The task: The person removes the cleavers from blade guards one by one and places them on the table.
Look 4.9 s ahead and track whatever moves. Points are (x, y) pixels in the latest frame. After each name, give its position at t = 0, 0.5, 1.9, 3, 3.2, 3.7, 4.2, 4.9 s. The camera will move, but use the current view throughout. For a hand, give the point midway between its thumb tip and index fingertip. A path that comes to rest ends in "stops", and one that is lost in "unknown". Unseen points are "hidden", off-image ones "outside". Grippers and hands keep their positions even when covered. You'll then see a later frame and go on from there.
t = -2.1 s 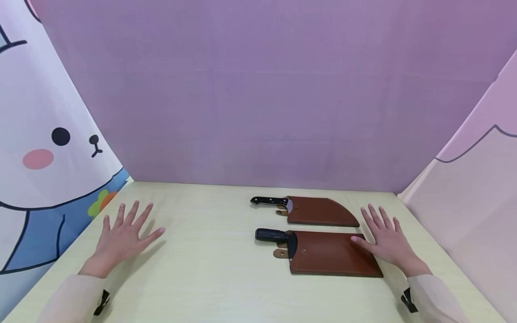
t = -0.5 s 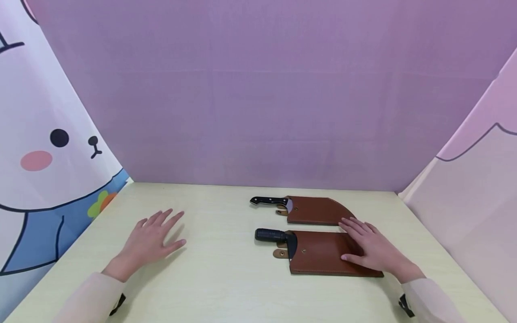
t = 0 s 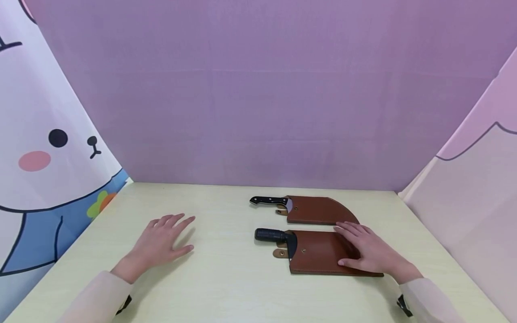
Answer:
left hand: (191, 233) (203, 237) (241, 239) (267, 233) (270, 232) (275, 236) (277, 237) (279, 238)
right hand: (335, 245) (329, 249) (316, 254) (316, 254) unknown

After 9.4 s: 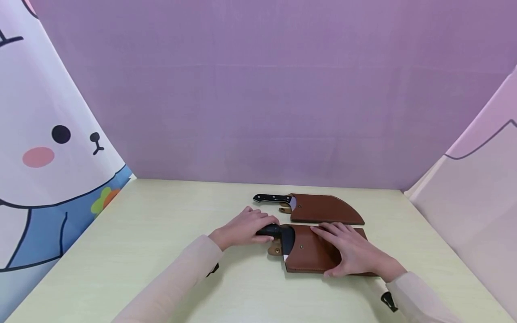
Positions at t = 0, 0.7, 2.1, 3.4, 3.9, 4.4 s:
black rectangular cleaver: (282, 234) (282, 238) (280, 243) (277, 244) stops
rectangular brown leather blade guard: (324, 250) (327, 250) (332, 251) (339, 252) (342, 253) (343, 252)
left hand: (275, 232) (271, 233) (261, 233) (254, 234) (251, 235) (246, 235)
right hand: (316, 252) (319, 252) (325, 252) (331, 252) (333, 254) (335, 254)

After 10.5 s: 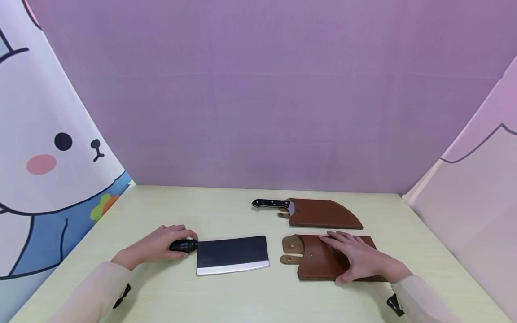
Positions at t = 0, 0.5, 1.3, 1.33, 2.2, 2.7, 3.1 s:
left hand: (191, 249) (196, 245) (227, 234) (228, 234) (249, 216) (256, 208) (261, 206)
right hand: (326, 259) (325, 254) (322, 235) (322, 234) (320, 219) (317, 213) (315, 211)

